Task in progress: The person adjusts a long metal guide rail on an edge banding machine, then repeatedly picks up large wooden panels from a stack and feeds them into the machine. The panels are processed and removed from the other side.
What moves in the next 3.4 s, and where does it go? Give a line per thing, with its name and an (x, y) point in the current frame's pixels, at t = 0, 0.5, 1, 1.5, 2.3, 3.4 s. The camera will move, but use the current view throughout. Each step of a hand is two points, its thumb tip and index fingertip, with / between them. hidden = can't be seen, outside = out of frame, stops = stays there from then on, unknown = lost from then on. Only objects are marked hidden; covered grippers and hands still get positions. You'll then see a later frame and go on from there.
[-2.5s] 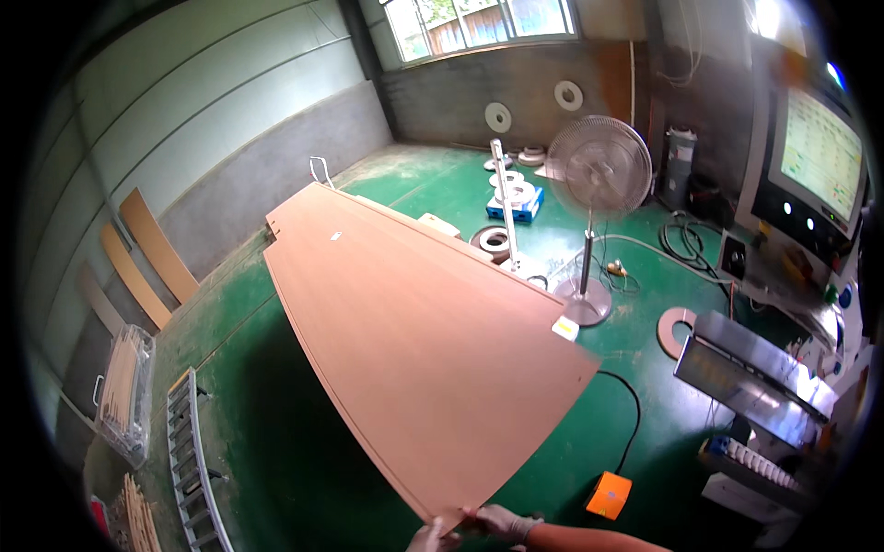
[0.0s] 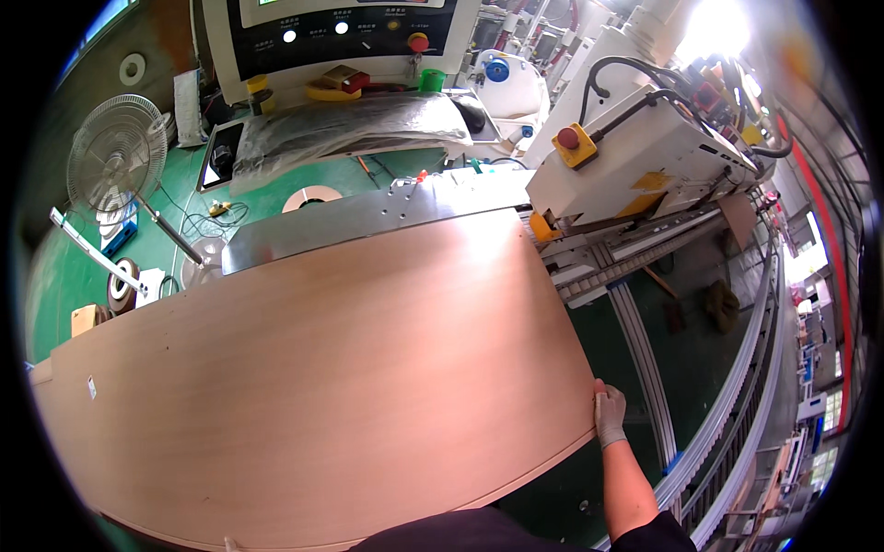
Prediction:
large wooden panel with white label: (325, 386) (423, 360) (464, 384) (412, 435) (351, 422) (640, 417)
right hand: (600, 381)/(598, 393) (636, 359)/(631, 369) (647, 341)/(655, 337) (590, 355)/(606, 334) (555, 371)/(575, 351) (475, 462)/(465, 454)

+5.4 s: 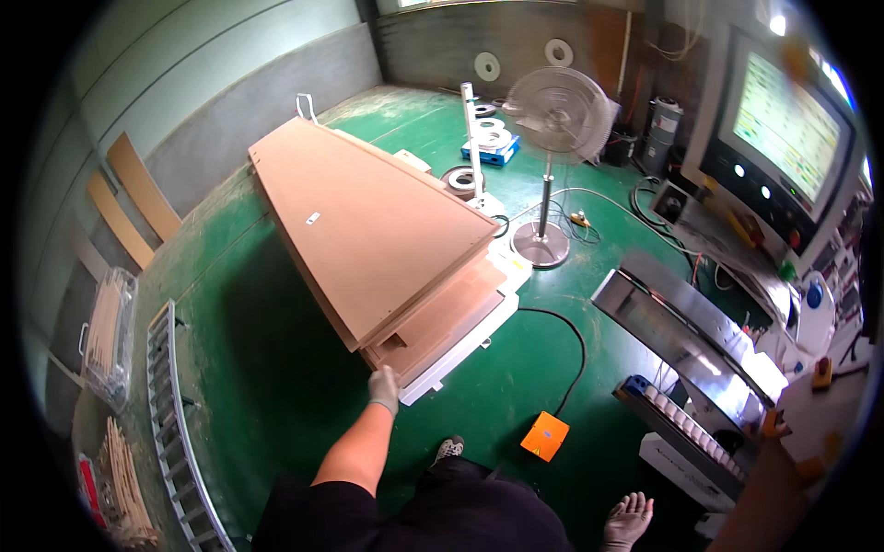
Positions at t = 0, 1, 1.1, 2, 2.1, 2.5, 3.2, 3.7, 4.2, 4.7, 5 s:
large wooden panel with two square notches: (362, 224) (363, 237) (362, 239) (404, 256) (415, 261) (471, 302) (574, 350) (596, 356) (602, 362) (643, 390) (672, 408)
left hand: (392, 368)/(397, 376) (390, 388)/(396, 407) (395, 406)/(401, 428) (338, 308)/(351, 309) (345, 306)/(359, 308) (343, 312)/(364, 318) unknown
right hand: (654, 502)/(642, 496) (461, 440)/(459, 440) (448, 424)/(448, 424) (469, 410)/(464, 410) (503, 426)/(495, 428) (619, 527)/(606, 529) (674, 523)/(658, 529) (677, 529)/(664, 534) (680, 533)/(666, 538) (698, 544)/(686, 548) outside

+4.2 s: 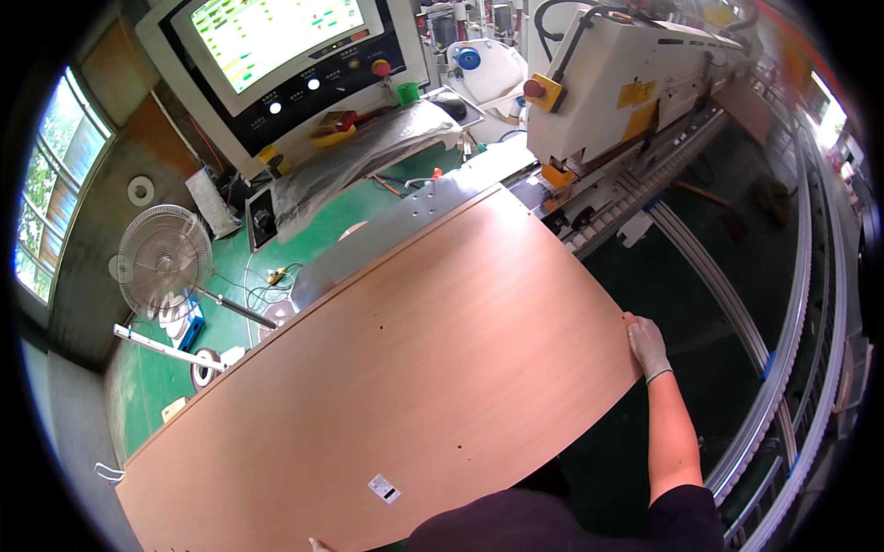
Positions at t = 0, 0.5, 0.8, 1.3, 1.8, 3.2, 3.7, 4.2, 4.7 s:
large wooden panel with two square notches: (380, 400) (416, 374) (440, 361) (434, 367) (418, 375) (375, 419) (406, 397) (404, 400) (445, 379)
left hand: (325, 531)/(329, 531) (380, 539)/(338, 530) (410, 507)/(384, 509) (432, 490)/(450, 477) (433, 489)/(463, 466) (425, 494)/(486, 479) (413, 502)/(446, 479) (391, 520)/(415, 487) (392, 519)/(427, 492)
right hand: (629, 314)/(627, 324) (652, 287)/(650, 297) (670, 265)/(665, 272) (683, 233)/(685, 233) (559, 287)/(561, 264) (616, 258)/(621, 243) (610, 269)/(616, 253) (617, 278)/(623, 261) (613, 312)/(619, 292)

